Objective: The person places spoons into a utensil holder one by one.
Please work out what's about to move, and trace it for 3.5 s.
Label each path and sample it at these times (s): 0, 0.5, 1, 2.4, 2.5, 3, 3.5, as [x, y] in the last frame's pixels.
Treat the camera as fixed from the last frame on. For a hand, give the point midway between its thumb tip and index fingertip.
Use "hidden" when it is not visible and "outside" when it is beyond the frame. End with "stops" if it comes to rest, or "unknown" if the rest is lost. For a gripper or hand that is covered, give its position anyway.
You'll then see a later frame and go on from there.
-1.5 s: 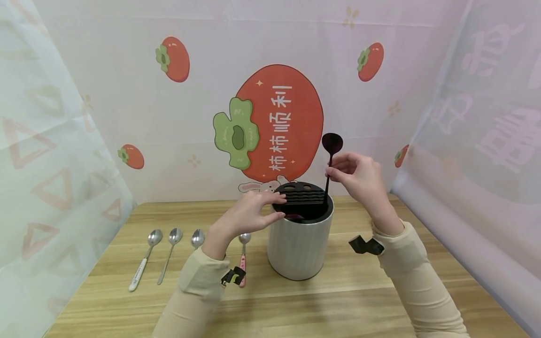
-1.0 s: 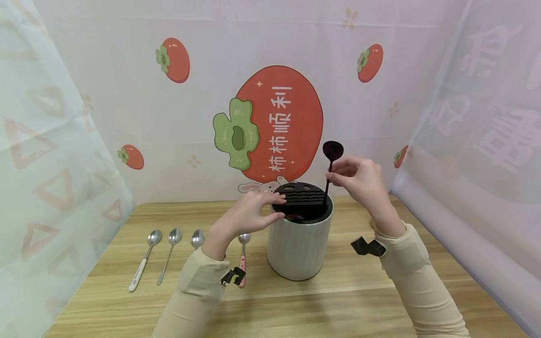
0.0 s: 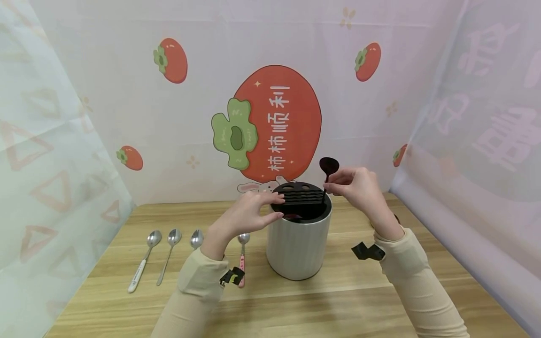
dark purple long-handled spoon: [325, 192] [324, 197] [316, 200] hidden hidden hidden hidden
right hand: [327, 186] [327, 191] [333, 193] [360, 208] [361, 210] [373, 220] [387, 228]

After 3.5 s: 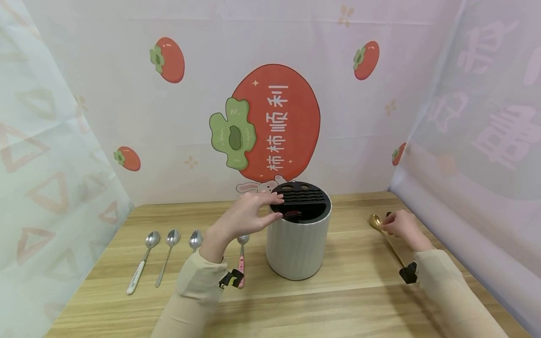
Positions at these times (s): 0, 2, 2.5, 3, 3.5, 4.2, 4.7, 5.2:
gold long-handled spoon: [390, 244] [390, 244] [387, 244] [385, 243] [383, 241] [380, 235] [377, 230] [373, 224]
right hand: [386, 227] [388, 243] [387, 244] [387, 244] [385, 240] [382, 234] [376, 228] [370, 221]

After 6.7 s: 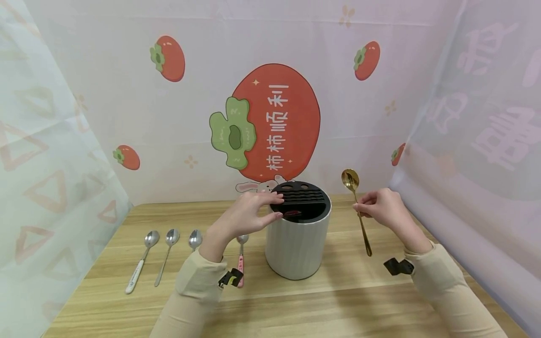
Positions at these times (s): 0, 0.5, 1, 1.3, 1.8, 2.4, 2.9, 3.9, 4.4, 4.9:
gold long-handled spoon: [359, 211] [354, 206] [348, 199] [346, 195] [343, 188] [341, 177] [338, 169] [326, 161] [323, 164] [322, 170]
right hand: [358, 208] [352, 202] [348, 195] [345, 192] [341, 185] [340, 176] [337, 167] [326, 160] [324, 162] [322, 168]

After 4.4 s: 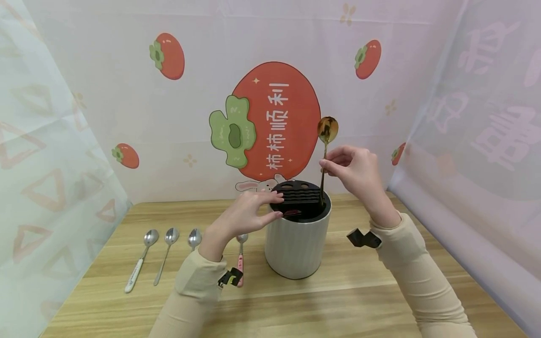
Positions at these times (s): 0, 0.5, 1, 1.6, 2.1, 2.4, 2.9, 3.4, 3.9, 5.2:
gold long-handled spoon: [324, 163] [323, 169] [324, 173] [324, 178] [324, 182] [324, 184] [323, 189] [294, 210] stops
right hand: [324, 162] [323, 168] [324, 171] [324, 177] [325, 181] [324, 184] [325, 188] [336, 188] [350, 191] [372, 209]

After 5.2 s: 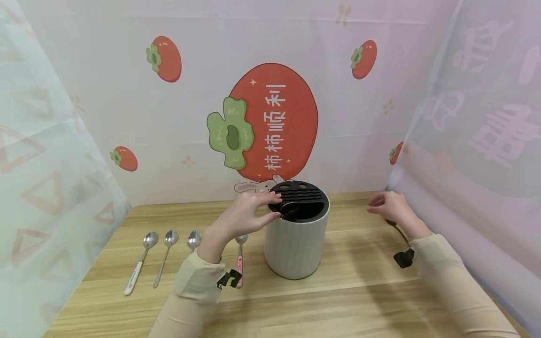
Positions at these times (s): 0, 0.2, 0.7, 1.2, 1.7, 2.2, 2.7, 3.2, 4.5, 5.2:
right hand: [370, 208] [373, 209] [383, 214] [391, 220] [398, 226] [404, 232] stops

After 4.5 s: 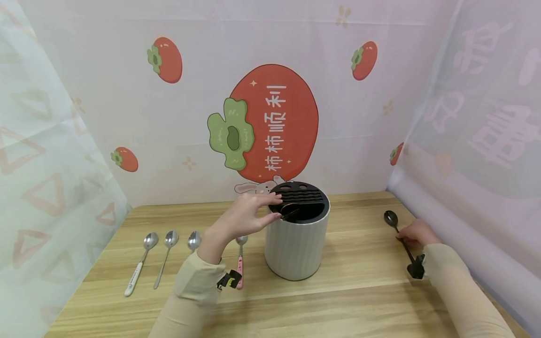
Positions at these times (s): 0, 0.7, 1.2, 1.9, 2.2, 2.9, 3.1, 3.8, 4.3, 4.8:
black long-handled spoon: [403, 240] [401, 237] [398, 234] [393, 227] [388, 222] [376, 213] [374, 211] [366, 208] [362, 204] [355, 200]
right hand: [404, 240] [404, 236] [399, 232] [392, 224] [386, 217] [375, 208] [373, 207] [365, 204] [362, 200] [355, 197]

